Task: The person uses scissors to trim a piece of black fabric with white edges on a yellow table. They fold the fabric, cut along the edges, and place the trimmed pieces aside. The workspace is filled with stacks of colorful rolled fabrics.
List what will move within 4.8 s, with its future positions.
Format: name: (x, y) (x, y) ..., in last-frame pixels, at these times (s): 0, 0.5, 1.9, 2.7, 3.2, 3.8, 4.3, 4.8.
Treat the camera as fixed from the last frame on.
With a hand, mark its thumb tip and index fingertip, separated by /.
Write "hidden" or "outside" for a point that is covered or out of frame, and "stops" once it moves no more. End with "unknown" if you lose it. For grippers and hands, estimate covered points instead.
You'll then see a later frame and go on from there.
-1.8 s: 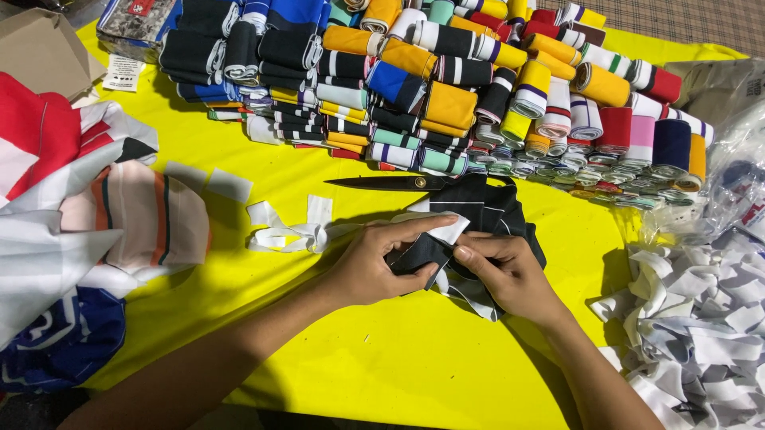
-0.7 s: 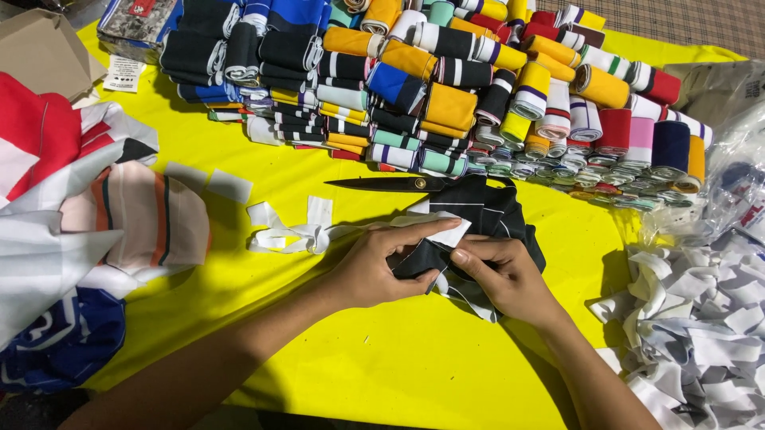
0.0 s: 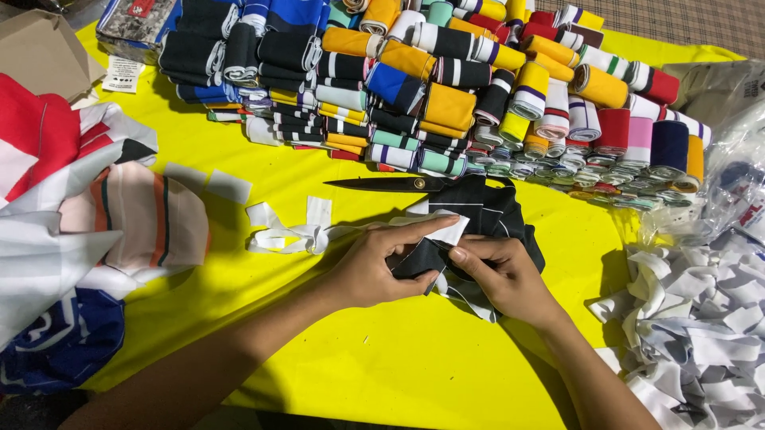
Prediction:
black fabric strip with white edge: (427, 253) (425, 256) (412, 254) (418, 257) (438, 261) (435, 258) (431, 251) (431, 281)
left hand: (435, 279)/(456, 219) (437, 280)/(460, 214) (434, 271)/(444, 237) (402, 229)/(408, 223) (423, 235)/(429, 230) (423, 242)/(435, 240) (414, 227)/(433, 224) (374, 192)/(381, 190)
right hand: (460, 256)/(439, 246) (457, 258)/(437, 248) (455, 239)/(461, 205) (438, 255)/(438, 252) (460, 266)/(464, 263) (454, 273)/(457, 268) (455, 255)/(454, 248) (526, 314)/(507, 317)

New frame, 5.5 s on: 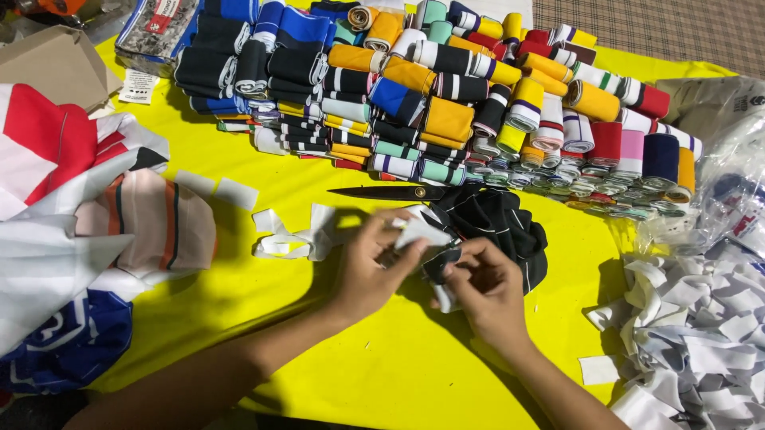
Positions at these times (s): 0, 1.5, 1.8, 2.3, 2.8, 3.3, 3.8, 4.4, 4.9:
black fabric strip with white edge: (438, 259) (431, 276) (435, 276) (437, 253) (427, 228) (418, 229) (418, 225) (430, 286) (428, 287)
left hand: (425, 247)/(412, 226) (435, 258)/(441, 247) (433, 258)/(442, 251) (417, 232)/(422, 225) (374, 168)/(379, 157) (324, 165)/(325, 161) (322, 177)/(312, 174) (401, 208)/(401, 201) (413, 225)/(394, 206)
right hand: (438, 274)/(448, 260) (440, 264)/(430, 290) (450, 263)/(438, 292) (419, 282)/(432, 262) (475, 292)/(456, 311) (495, 284)/(502, 305) (499, 267)/(499, 267) (463, 341)/(466, 325) (456, 358)/(446, 352)

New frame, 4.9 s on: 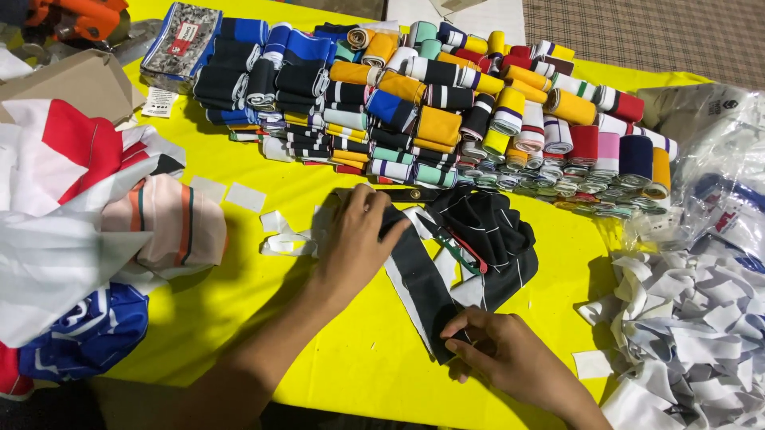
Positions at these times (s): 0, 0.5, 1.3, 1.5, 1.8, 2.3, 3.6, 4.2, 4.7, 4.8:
black fabric strip with white edge: (421, 282) (416, 286) (419, 300) (419, 302) (421, 304) (426, 308) (432, 306) (437, 312) (441, 319) (440, 319)
left hand: (406, 224)/(389, 207) (381, 222)/(384, 206) (355, 206)/(352, 193) (358, 203)/(357, 193) (371, 203)/(375, 199) (395, 229)/(395, 226) (399, 246)/(394, 244) (411, 279)/(416, 253) (413, 285)/(408, 270) (412, 287)/(406, 271)
right hand: (447, 348)/(439, 343) (460, 353)/(451, 346) (383, 266)/(374, 247) (379, 271)/(376, 244) (381, 260)/(382, 236) (398, 245)/(400, 239) (415, 268)/(419, 250) (422, 263)/(422, 256) (435, 300)/(427, 282) (438, 303)/(428, 285)

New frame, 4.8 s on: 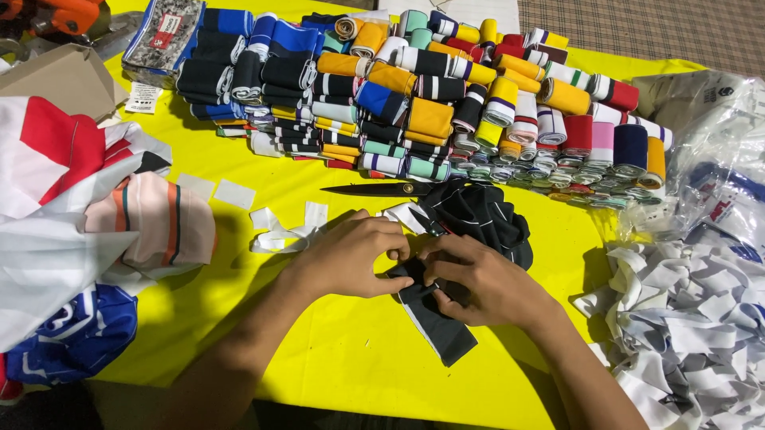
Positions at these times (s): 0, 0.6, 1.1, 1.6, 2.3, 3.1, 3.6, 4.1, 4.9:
black fabric strip with white edge: (435, 313) (411, 271) (411, 272) (415, 254) (413, 252) (415, 250) (416, 240) (425, 229) (428, 229)
left hand: (406, 282)/(400, 265) (403, 236)/(408, 226) (409, 237)/(417, 224) (412, 260)/(418, 209) (414, 253)/(420, 191) (411, 244)/(430, 226) (399, 222)/(423, 219) (417, 238)/(425, 200) (410, 234)/(428, 220)
right hand: (433, 297)/(422, 279) (425, 262)/(428, 224) (417, 254)/(421, 235) (431, 245)/(439, 222) (429, 249)/(442, 202) (431, 256)/(431, 214) (440, 255)/(424, 254) (438, 237)/(438, 222) (440, 238)/(442, 224)

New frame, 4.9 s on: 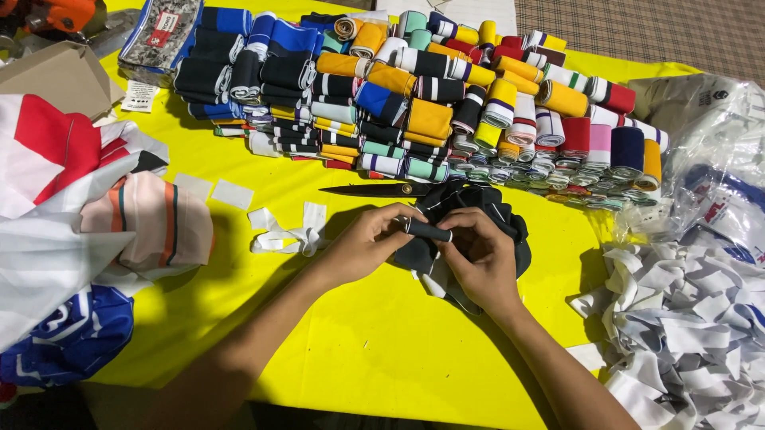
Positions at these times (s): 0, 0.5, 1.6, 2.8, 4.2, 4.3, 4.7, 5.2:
black fabric strip with white edge: (427, 231) (418, 233) (428, 230) (432, 227) (287, 27) (254, 20) (234, 42) (248, 57)
left hand: (409, 236)/(426, 222) (412, 239)/(424, 215) (420, 236)/(429, 215) (424, 242)/(431, 210) (258, 71)/(258, 61) (220, 64)/(223, 54) (220, 98)/(206, 83) (226, 97)/(222, 78)
right hand: (438, 240)/(441, 226) (440, 243)/(428, 235) (436, 241)/(434, 226) (435, 241)/(437, 215) (290, 14)/(270, 10) (250, 2)/outside (224, 53)/(218, 39) (228, 55)/(232, 52)

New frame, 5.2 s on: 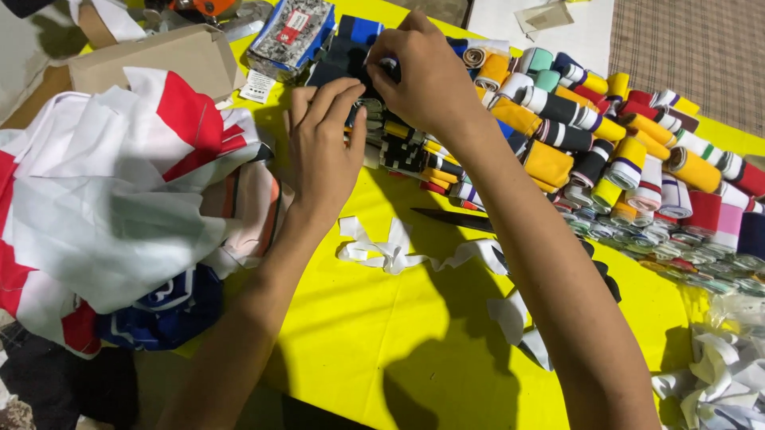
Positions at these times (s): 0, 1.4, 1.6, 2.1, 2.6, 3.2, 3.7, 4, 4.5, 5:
black fabric strip with white edge: (385, 69) (377, 85) stops
green and red thread snips: hidden hidden hidden hidden hidden (554, 263) (575, 270) (580, 274) (606, 278) (569, 297)
left hand: (362, 108)/(365, 89) (390, 140)/(390, 141) (476, 228)/(471, 230) (525, 248)/(529, 233) (511, 251)/(517, 249) (516, 272)/(515, 253) (514, 273)/(523, 249) (517, 268)/(527, 235) (534, 291)/(538, 236) (536, 282)/(545, 233)
right hand: (370, 66)/(372, 63) (407, 198)/(415, 184) (484, 288)/(494, 284) (509, 291)/(517, 300) (519, 294)/(534, 270) (561, 281)/(558, 276) (527, 289)/(562, 266) (522, 287)/(565, 261) (546, 277)/(573, 266) (527, 293)/(533, 293)

